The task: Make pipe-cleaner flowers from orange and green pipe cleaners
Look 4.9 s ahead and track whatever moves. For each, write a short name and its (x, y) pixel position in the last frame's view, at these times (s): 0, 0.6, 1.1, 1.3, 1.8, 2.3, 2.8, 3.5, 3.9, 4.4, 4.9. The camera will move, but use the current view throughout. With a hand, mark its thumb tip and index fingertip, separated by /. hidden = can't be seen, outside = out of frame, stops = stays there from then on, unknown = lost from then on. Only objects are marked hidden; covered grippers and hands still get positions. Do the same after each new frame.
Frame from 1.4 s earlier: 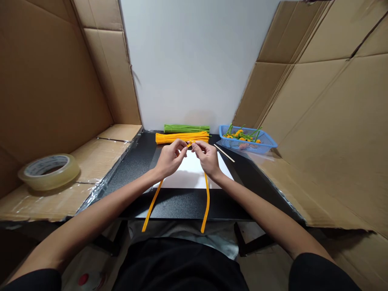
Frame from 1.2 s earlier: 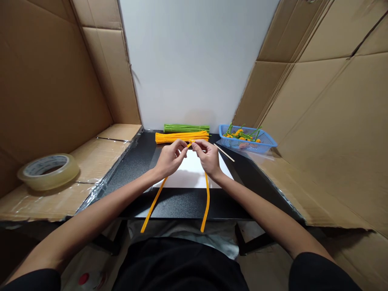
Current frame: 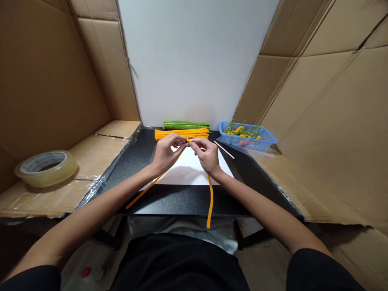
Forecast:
orange pipe cleaner: (155, 181) (146, 186) (162, 182) (163, 181) (165, 181) (163, 180) (156, 179) (143, 182) (125, 204) (125, 205) (136, 158)
orange pipe cleaner: (210, 183) (215, 183) (215, 184) (214, 184) (213, 184) (214, 185) (246, 192) (211, 184) (193, 153) (190, 152) (222, 186)
left hand: (191, 144)/(187, 142) (189, 146)/(188, 141) (192, 144)/(188, 142) (190, 143)/(187, 141) (191, 144)/(187, 142) (191, 146)/(188, 144) (190, 148)/(189, 148) (180, 145)/(180, 146) (185, 149)/(183, 150) (184, 150)/(185, 152) (181, 154)/(185, 156)
right hand: (190, 143)/(188, 143) (189, 142)/(189, 143) (189, 142)/(189, 144) (189, 142)/(189, 144) (190, 142)/(188, 146) (189, 142)/(190, 149) (191, 148)/(193, 152) (196, 140)/(194, 144) (185, 155)/(184, 151) (188, 152)/(185, 155) (187, 157)/(188, 157)

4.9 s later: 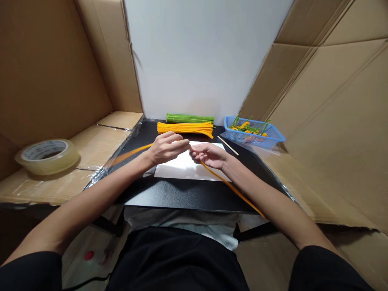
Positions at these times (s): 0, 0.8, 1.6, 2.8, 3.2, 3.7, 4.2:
orange pipe cleaner: (138, 150) (158, 137) (153, 147) (151, 147) (148, 148) (110, 171) (156, 164)
orange pipe cleaner: (226, 182) (217, 166) (233, 156) (239, 147) (233, 148) (229, 155) (234, 154)
left hand: (184, 147)/(189, 150) (187, 144)/(191, 149) (190, 150)/(188, 152) (191, 150)/(188, 153) (194, 156)/(188, 159) (195, 155)/(189, 160) (191, 156)/(186, 157)

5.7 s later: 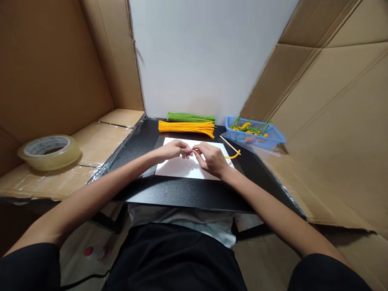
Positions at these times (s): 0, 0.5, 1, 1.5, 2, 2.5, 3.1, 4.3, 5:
orange pipe cleaner: hidden (190, 151) (148, 143) (150, 142) (150, 142) (150, 142) (154, 134) (162, 133) (162, 133)
orange pipe cleaner: (230, 158) (231, 157) (233, 161) (234, 159) (243, 171) (242, 170) (237, 167) (195, 155) (194, 155)
left hand: (195, 151)/(191, 158) (194, 152)/(189, 157) (190, 148)/(188, 152) (190, 149)/(189, 152) (192, 152)/(188, 155) (192, 152)/(188, 155) (187, 153)/(183, 157) (189, 151)/(184, 153) (189, 151)/(185, 152)
right hand: (194, 151)/(192, 152) (193, 152)/(194, 153) (196, 150)/(197, 154) (192, 154)/(200, 156) (193, 156)/(199, 159) (193, 155)/(199, 160) stops

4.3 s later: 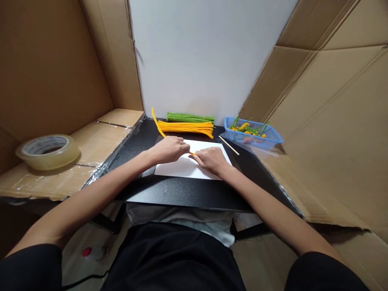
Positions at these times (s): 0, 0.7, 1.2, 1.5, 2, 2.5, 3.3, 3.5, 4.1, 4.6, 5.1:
orange pipe cleaner: (162, 133) (161, 133) (162, 133) (154, 133) (168, 139) (163, 137) (156, 133) stops
orange pipe cleaner: (195, 154) (193, 155) (194, 154) (205, 147) (219, 144) (221, 137) (216, 141) stops
thin wooden stick: (229, 145) (229, 145) (229, 145) (229, 145) (229, 145) (234, 138) (230, 147) stops
left hand: (188, 151)/(183, 153) (188, 151)/(185, 152) (187, 152)/(184, 152) (182, 145)/(178, 146) (164, 138)/(163, 140) (145, 133)/(145, 134) (140, 131)/(141, 131) stops
right hand: (190, 156)/(197, 159) (191, 157)/(196, 161) (192, 157)/(197, 159) (207, 150)/(211, 154) (230, 148)/(231, 148) (239, 143)/(235, 143) (234, 148)/(232, 150) stops

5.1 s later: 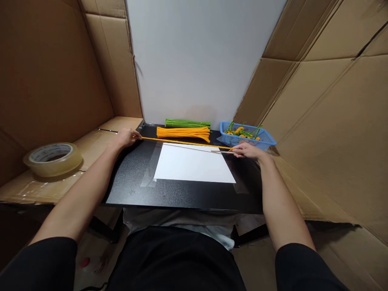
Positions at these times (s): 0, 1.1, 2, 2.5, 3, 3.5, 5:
orange pipe cleaner: (155, 140) (156, 143) (148, 147) (152, 147) (151, 145) (149, 143) (180, 121)
orange pipe cleaner: (212, 146) (211, 147) (210, 147) (212, 151) (216, 154) (216, 150) (188, 120)
thin wooden stick: (224, 152) (230, 153) (231, 156) stops
left hand: (139, 138)/(141, 138) (158, 144)/(160, 140) (172, 144)/(173, 143) (181, 137)/(179, 141) (180, 134)/(178, 133) (180, 133)/(180, 132) (180, 116)/(177, 118)
right hand: (230, 151)/(229, 156) (231, 156)/(231, 154) (184, 145)/(183, 145) (183, 137)/(182, 136) (183, 132)/(184, 132) (180, 134)/(182, 135) (185, 121)/(183, 123)

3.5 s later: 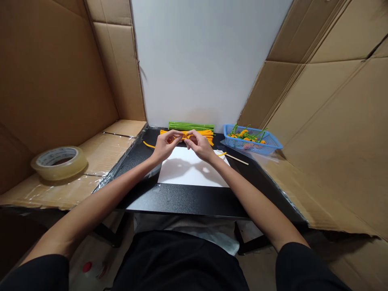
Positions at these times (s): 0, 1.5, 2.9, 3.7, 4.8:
orange pipe cleaner: (153, 147) (185, 125) (191, 123) (186, 127) (151, 136)
orange pipe cleaner: (221, 154) (193, 124) (198, 120) (195, 127) (218, 166)
left hand: (184, 137)/(184, 136) (184, 121)/(182, 122) (197, 125)/(195, 124) (196, 125)/(194, 125) (189, 134)/(194, 137)
right hand: (184, 138)/(186, 139) (190, 126)/(188, 127) (197, 121)/(197, 120) (197, 123)/(195, 126) (195, 133)/(198, 139)

